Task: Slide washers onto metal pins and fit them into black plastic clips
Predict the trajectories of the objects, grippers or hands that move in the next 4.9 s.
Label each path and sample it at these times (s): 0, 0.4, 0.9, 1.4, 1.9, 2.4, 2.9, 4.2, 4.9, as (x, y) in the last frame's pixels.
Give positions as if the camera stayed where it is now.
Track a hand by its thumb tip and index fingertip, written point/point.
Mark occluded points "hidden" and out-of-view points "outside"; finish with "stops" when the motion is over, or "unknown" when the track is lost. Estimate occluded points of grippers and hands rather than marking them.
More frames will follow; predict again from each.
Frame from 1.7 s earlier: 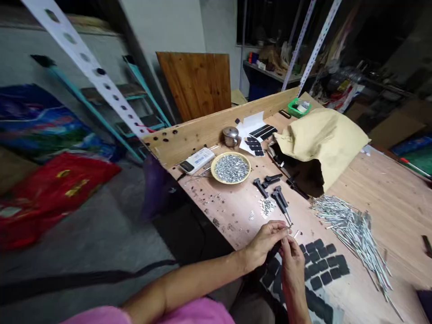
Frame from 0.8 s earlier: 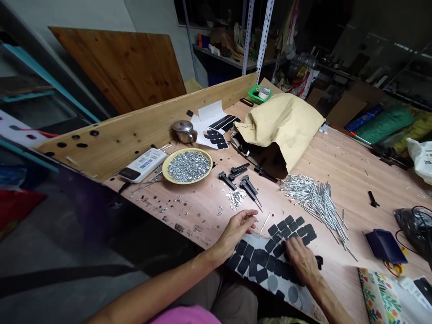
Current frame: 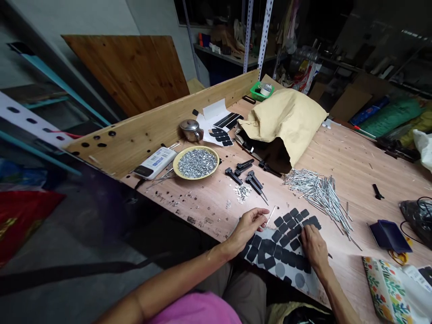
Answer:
black plastic clip with metal pin: (325, 253) (324, 261) (338, 278) hidden hidden hidden hidden hidden hidden
black plastic clip with metal pin: (254, 185) (254, 185) (255, 186) (252, 181) (203, 207) (215, 215) (232, 215) (239, 222) (243, 222)
left hand: (267, 218)/(268, 213) (264, 216)/(269, 213) (262, 197)/(263, 198) (262, 179)/(263, 181) (216, 197)/(218, 192) (232, 204)/(235, 203) (245, 208)/(250, 208) (249, 220)/(257, 218) (253, 219)/(261, 215)
right hand: (300, 233)/(301, 239) (303, 236)/(301, 240) (302, 256)/(303, 261) unknown

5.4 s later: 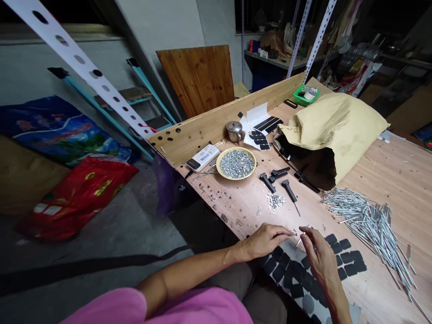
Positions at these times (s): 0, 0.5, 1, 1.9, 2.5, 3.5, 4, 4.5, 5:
black plastic clip with metal pin: (278, 238) (282, 241) (300, 262) (369, 291) (365, 306) (372, 314) outside hidden hidden
black plastic clip with metal pin: (290, 191) (290, 191) (290, 191) (290, 191) (290, 191) (283, 192) (303, 226) (295, 256) (252, 220)
left hand: (287, 237)/(296, 235) (291, 239)/(297, 238) (314, 241)/(307, 235) (307, 242)/(302, 229) (305, 240)/(300, 227) (293, 205)/(294, 208) (319, 234)/(316, 230) (314, 263)/(304, 256) (266, 215)/(265, 218)
right hand: (301, 234)/(297, 236) (305, 234)/(302, 248) (304, 249)/(296, 247) (356, 271)/(348, 268) (346, 272)/(337, 266) (336, 273)/(334, 275) outside outside (298, 205)/(297, 203)

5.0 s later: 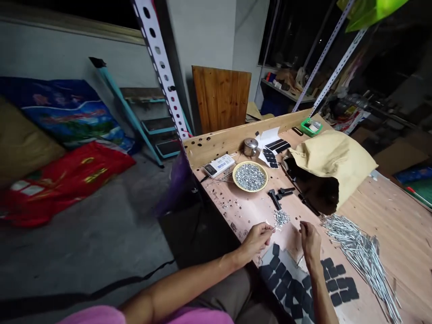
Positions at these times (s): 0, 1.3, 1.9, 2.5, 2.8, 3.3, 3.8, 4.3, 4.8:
black plastic clip with metal pin: (262, 234) (259, 225) (264, 231) (273, 237) (279, 254) (282, 261) (284, 259) (285, 264) (286, 268)
left hand: (275, 230)/(273, 233) (269, 223)/(270, 224) (272, 229)/(276, 229) (281, 234)/(284, 231) (287, 253)/(291, 251) (294, 265)/(301, 263) (295, 261)/(303, 257) (298, 269)/(300, 263) (297, 273)/(301, 275)
right hand: (301, 225)/(298, 224) (312, 223)/(310, 224) (293, 221)/(287, 220) (293, 230)/(294, 229) (301, 250)/(305, 254) (308, 261)/(314, 265) (303, 265)/(305, 261) (306, 268)/(301, 265) (308, 275)/(305, 277)

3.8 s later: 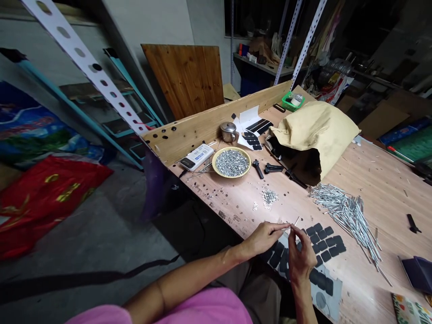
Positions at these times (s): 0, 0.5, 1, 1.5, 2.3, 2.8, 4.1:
black plastic clip with metal pin: (273, 231) (274, 236) (275, 239) (277, 240) (280, 241) (281, 246) (347, 283)
left hand: (284, 231)/(292, 226) (287, 237)/(290, 232) (287, 241)/(292, 242) (288, 243)/(294, 243) (292, 243)/(297, 242) (301, 236)/(298, 241) (266, 227)/(264, 216)
right hand: (292, 233)/(294, 229) (294, 235)/(290, 233) (296, 241)/(295, 242) (298, 244)/(293, 242) (301, 243)/(298, 245) (309, 242)/(303, 246) (330, 256)/(323, 257)

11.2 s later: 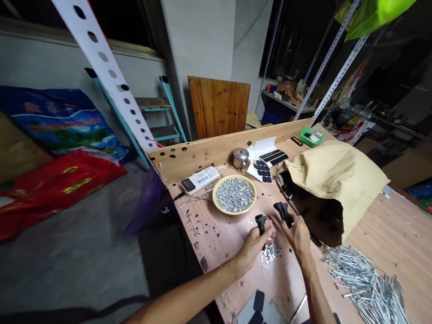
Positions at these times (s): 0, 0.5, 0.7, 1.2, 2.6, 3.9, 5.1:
black plastic clip: (261, 224) (266, 238) hidden hidden hidden hidden hidden
bunch of black plastic clips: (283, 213) (273, 235) (276, 236) (262, 244) (281, 281) (294, 308) (303, 317)
black plastic clip: (305, 228) (303, 226) (296, 243) hidden hidden hidden hidden
left hand: (276, 227)/(274, 226) (278, 232)/(282, 237) (287, 238)/(286, 240) (281, 253)/(275, 244) (293, 305)/(287, 301) (295, 323)/(293, 303) outside/(312, 317)
right hand: (281, 223)/(284, 219) (311, 235)/(311, 233) (294, 244)/(293, 239) (298, 247)/(299, 233) (313, 306)/(306, 293) outside outside

